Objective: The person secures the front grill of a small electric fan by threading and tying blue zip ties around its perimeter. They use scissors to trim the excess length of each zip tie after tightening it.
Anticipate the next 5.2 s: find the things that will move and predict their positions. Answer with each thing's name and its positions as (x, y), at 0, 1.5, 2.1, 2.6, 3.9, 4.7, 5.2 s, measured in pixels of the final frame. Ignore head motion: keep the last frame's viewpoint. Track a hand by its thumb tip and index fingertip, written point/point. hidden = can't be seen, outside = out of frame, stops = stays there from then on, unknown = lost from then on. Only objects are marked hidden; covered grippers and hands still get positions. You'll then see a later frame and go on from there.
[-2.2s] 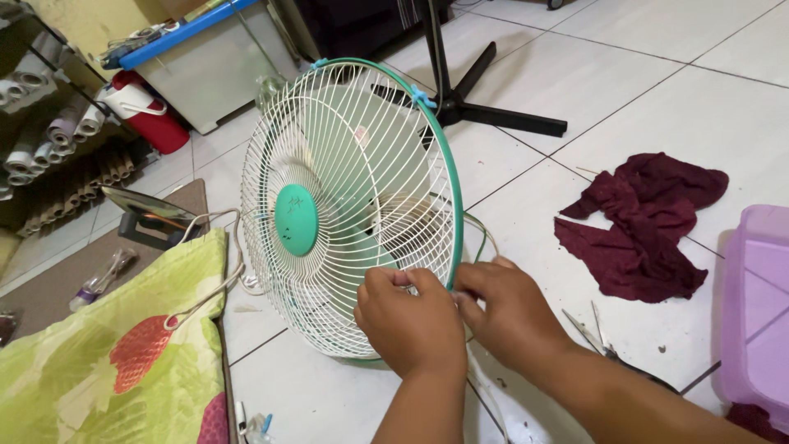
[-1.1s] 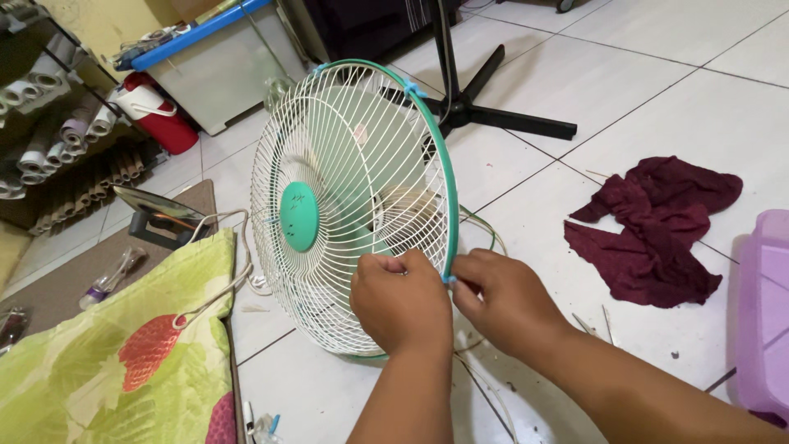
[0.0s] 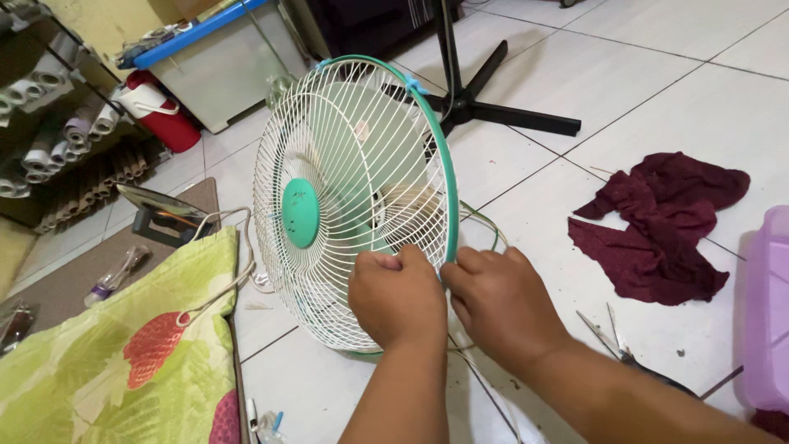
white and green electric fan: (355, 207) (357, 204) (358, 204) (360, 206) (364, 208) (398, 209) (403, 197)
blue zip tie: (443, 276) (449, 288) (443, 285) (455, 295) (463, 297) (559, 232) (570, 226)
left hand: (406, 253)/(401, 275) (406, 259)/(401, 283) (457, 284)/(423, 289) (464, 300)/(446, 301) (335, 316)/(336, 341) (312, 326)/(345, 318) (297, 300)/(336, 310)
right hand: (459, 295)/(457, 286) (468, 282)/(457, 295) (463, 288)/(455, 294) (468, 298)/(465, 304) (464, 257)/(469, 272) (563, 208)/(550, 216) (573, 249)/(556, 257)

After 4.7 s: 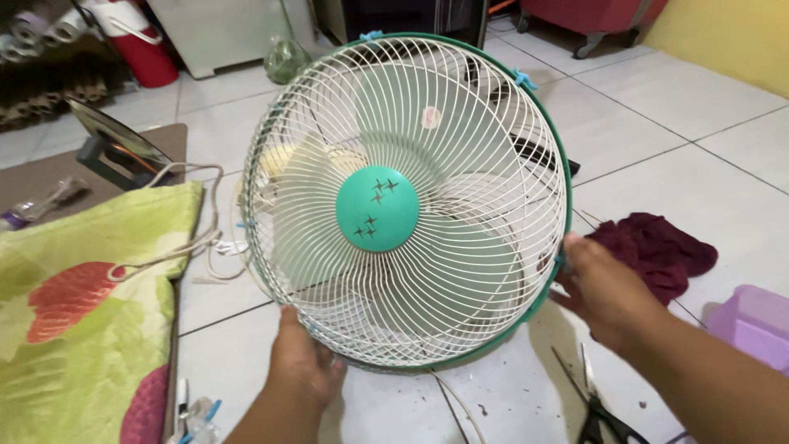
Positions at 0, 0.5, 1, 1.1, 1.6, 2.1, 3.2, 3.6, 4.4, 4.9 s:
white and green electric fan: (404, 203) (413, 192) (419, 190) (420, 194) (415, 190) (416, 185) (402, 197) (398, 222) (358, 253) (363, 259)
blue zip tie: (561, 260) (575, 257) (588, 212) (589, 215) (593, 216) (587, 224) (555, 269) (531, 323) hidden hidden
left hand: (286, 307)/(318, 304) (279, 276)/(313, 295) (287, 238)/(307, 231) (290, 248)/(304, 238) (326, 285)/(335, 293) (311, 280)/(323, 293) (239, 216)/(269, 236) (290, 240)/(236, 297) (264, 307)/(217, 361) (227, 309)/(245, 350)
right hand: (570, 238)/(550, 244) (568, 280)/(546, 284) (581, 229)/(560, 245) (582, 228)/(561, 245) (552, 261)/(542, 266) (536, 283)/(527, 290) (577, 191)/(559, 199) (560, 232)/(557, 234) (406, 88)/(431, 106) (383, 90)/(445, 104)

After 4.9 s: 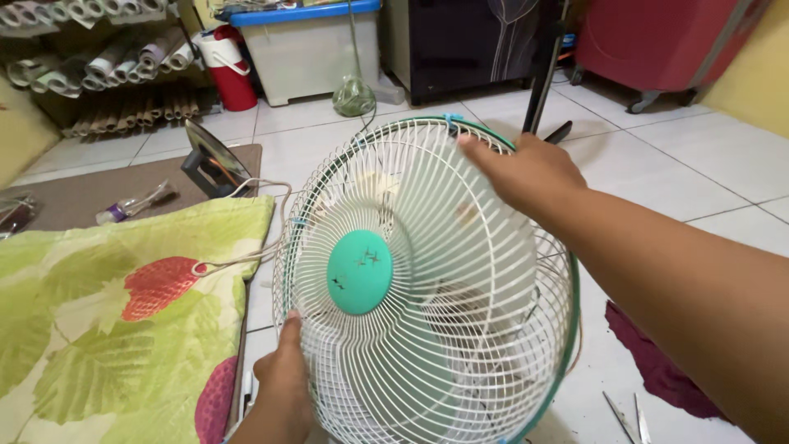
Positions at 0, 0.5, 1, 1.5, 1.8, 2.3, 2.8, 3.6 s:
white and green electric fan: (423, 284) (449, 295) (482, 288) (462, 294) (456, 290) (455, 294) (446, 292) (436, 283)
left hand: (295, 314)/(301, 354) (285, 317)/(332, 329) (329, 208)/(329, 239) (312, 136)/(301, 183) (371, 113)/(334, 147) (393, 142)/(334, 164) (383, 135)/(339, 171) (301, 168)/(297, 205)
right hand: (465, 142)/(513, 156) (587, 182)/(578, 183) (658, 204)/(607, 233) (639, 256)/(580, 280) (622, 287)/(571, 337) (611, 299)/(578, 338) (577, 252)/(607, 254) (601, 247)/(569, 281)

